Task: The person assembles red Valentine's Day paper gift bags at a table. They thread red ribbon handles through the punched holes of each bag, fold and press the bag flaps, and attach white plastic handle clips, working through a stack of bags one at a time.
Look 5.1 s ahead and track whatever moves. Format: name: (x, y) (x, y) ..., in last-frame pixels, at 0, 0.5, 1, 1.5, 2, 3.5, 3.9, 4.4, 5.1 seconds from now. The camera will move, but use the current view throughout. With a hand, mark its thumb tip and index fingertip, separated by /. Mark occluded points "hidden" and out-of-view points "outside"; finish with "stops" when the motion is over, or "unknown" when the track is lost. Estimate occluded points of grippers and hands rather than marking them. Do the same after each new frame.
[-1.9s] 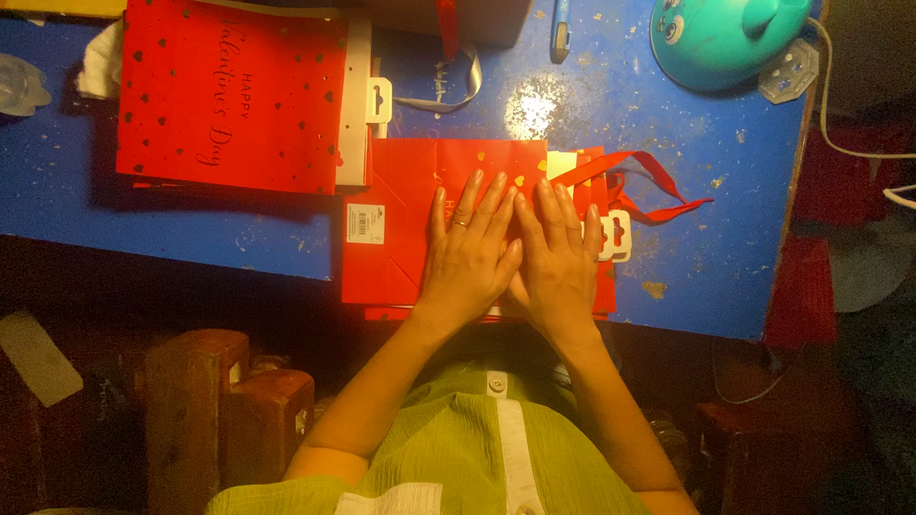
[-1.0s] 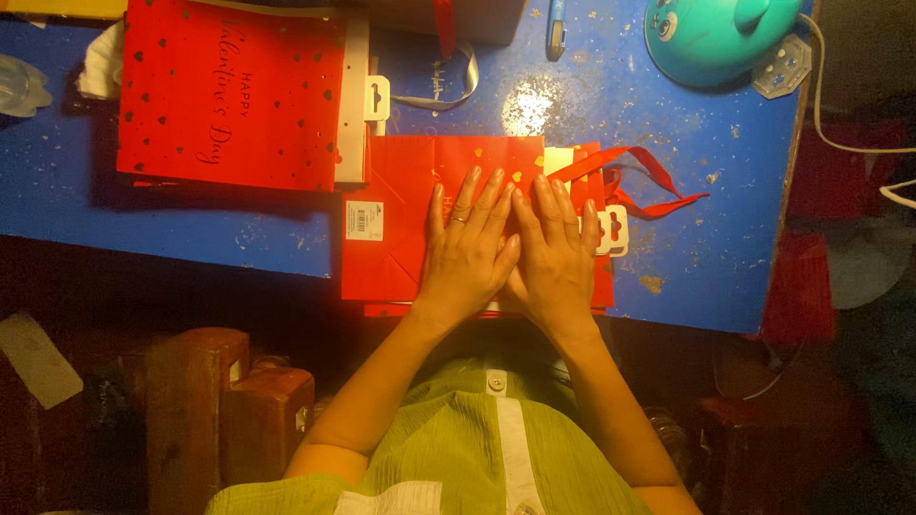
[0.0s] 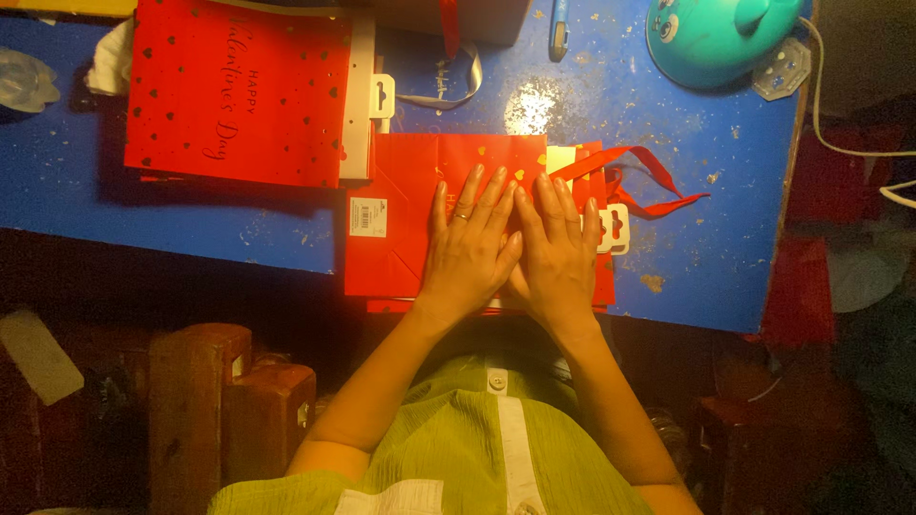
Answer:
red ribbon handle: (634, 150) (634, 150) (631, 151) (518, 223) (514, 235) (508, 236) (509, 246) (509, 254) (506, 246)
left hand: (520, 237)/(510, 183) (519, 235)/(511, 188) (537, 198)/(523, 180) (528, 193)/(517, 188) (526, 207)/(518, 200) (510, 191)/(507, 179) (514, 192)/(510, 184) (518, 195)/(513, 189) (511, 192)/(508, 180)
right hand: (512, 241)/(521, 186) (510, 239)/(520, 183) (612, 220)/(662, 182) (557, 192)/(554, 168) (552, 200)/(549, 179) (530, 210)/(540, 195) stops

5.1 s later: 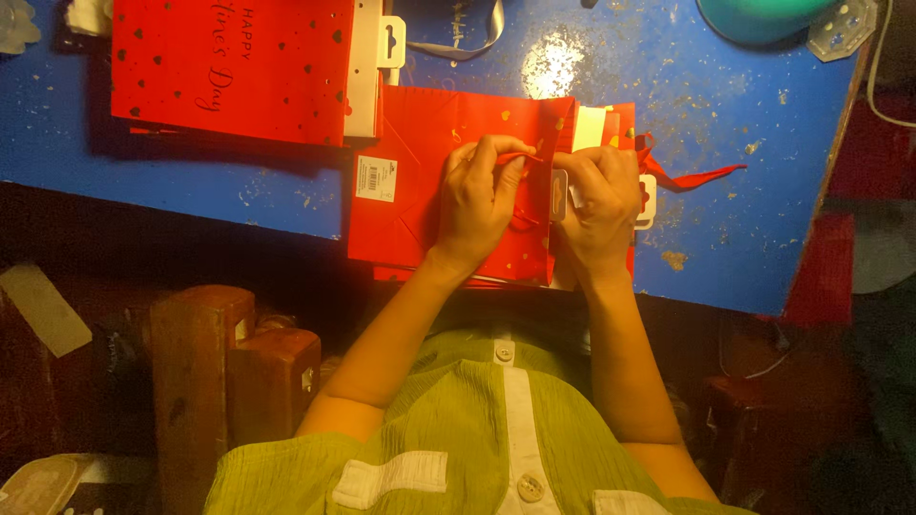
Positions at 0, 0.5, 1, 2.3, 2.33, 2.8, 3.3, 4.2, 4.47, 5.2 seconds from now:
left hand: (528, 156)/(525, 143) (534, 161)/(528, 153) (537, 173)/(556, 134) (539, 170)/(537, 153) (540, 171)/(539, 151) (528, 163)/(522, 157) (525, 156)/(518, 149) (533, 165)/(532, 156) (532, 163)/(530, 158) (515, 159)/(515, 148)

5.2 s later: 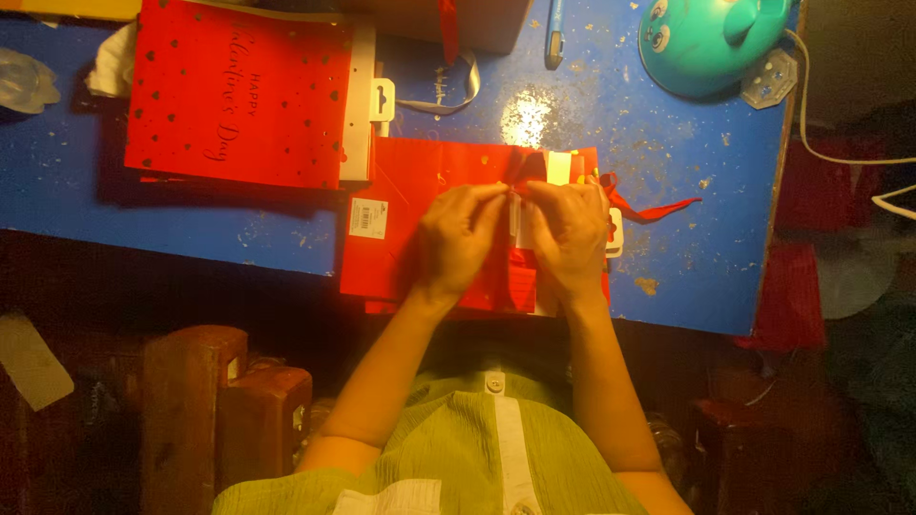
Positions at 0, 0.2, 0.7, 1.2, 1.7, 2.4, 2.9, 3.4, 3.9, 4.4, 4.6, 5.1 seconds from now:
red ribbon handle: (515, 255) (493, 243) (465, 233) (393, 175) (392, 178) (387, 180) (393, 193) (391, 204) (395, 207) (399, 213) (403, 218) (407, 222)
left hand: (496, 200)/(496, 190) (448, 186)/(446, 172) (396, 166)/(375, 137) (546, 264)/(530, 220) (519, 235)/(510, 211) (525, 235)/(510, 235) (532, 236)/(512, 245) stops
right hand: (531, 206)/(530, 191) (527, 205)/(524, 197) (539, 210)/(538, 209) (550, 208)/(543, 213) (527, 256)/(527, 228) (523, 248)/(530, 237) (538, 243)/(548, 236) (531, 246)/(538, 234) (537, 248)/(541, 240) stops

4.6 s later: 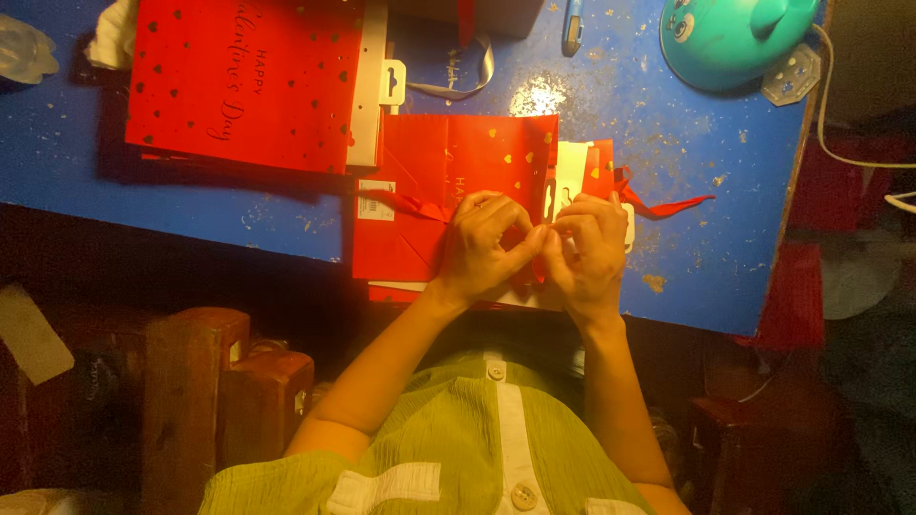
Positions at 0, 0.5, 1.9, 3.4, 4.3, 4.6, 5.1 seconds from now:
red ribbon handle: (408, 205) (412, 209) (441, 213) hidden (580, 186) (573, 191) (572, 196)
left hand: (543, 229)/(524, 235) (544, 229)/(524, 234) (543, 229)/(523, 234) (541, 225)/(522, 233) (541, 226)/(522, 234) (535, 242)/(530, 230) (522, 237)/(524, 224)

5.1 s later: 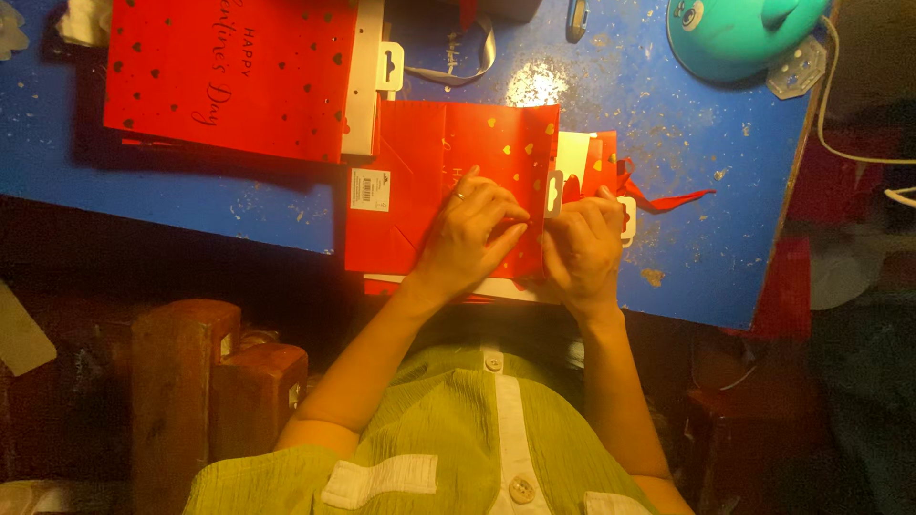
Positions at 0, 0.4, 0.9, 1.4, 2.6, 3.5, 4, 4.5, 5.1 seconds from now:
red Valentine's paper gift bag: (451, 189) (452, 188) (451, 189) (450, 188) (451, 185) (453, 186) (496, 131) (472, 198) (474, 202)
red ribbon handle: (571, 187) (572, 186) (568, 194) (564, 201) (576, 197) (631, 101) stops
left hand: (520, 229)/(522, 215) (512, 231)/(520, 219) (520, 234)/(523, 223) (514, 237)/(517, 226) (532, 233)/(527, 201) (544, 244)/(542, 225) (574, 304)/(605, 313) (549, 196)/(557, 166) (549, 208)/(542, 191)
right hand: (545, 231)/(545, 217) (543, 233)/(544, 215) (544, 233)/(548, 218) (545, 234)/(542, 221) (550, 228)/(549, 221) (591, 229)/(590, 163) (613, 171)/(613, 153) (587, 187)/(576, 170) (600, 208)/(616, 161)

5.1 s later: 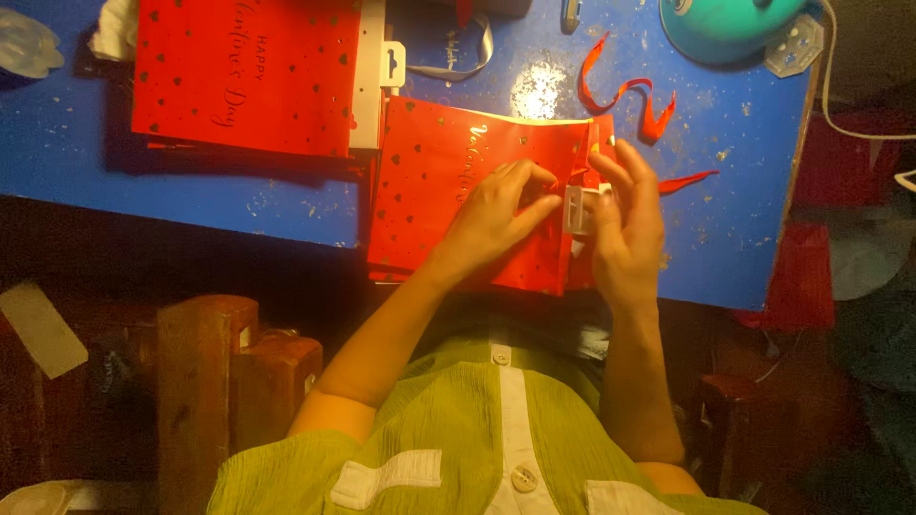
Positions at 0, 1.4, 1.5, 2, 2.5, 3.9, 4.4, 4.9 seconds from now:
red Valentine's paper gift bag: (479, 196) (466, 200) (467, 199) (452, 199) (462, 202) (448, 201) stops
left hand: (553, 200)/(546, 184) (532, 204)/(527, 181) (529, 204)/(525, 169) (512, 202)/(510, 177) (529, 228)/(532, 196) (516, 189)/(512, 187) (523, 195)/(519, 185) (523, 196)/(522, 186)
right hand: (604, 196)/(617, 149) (554, 183)/(556, 170) (552, 184)/(554, 171) (559, 193)/(562, 182) (549, 212)/(545, 195) (553, 203)/(548, 190) (551, 206)/(549, 192) (546, 211)/(545, 195)

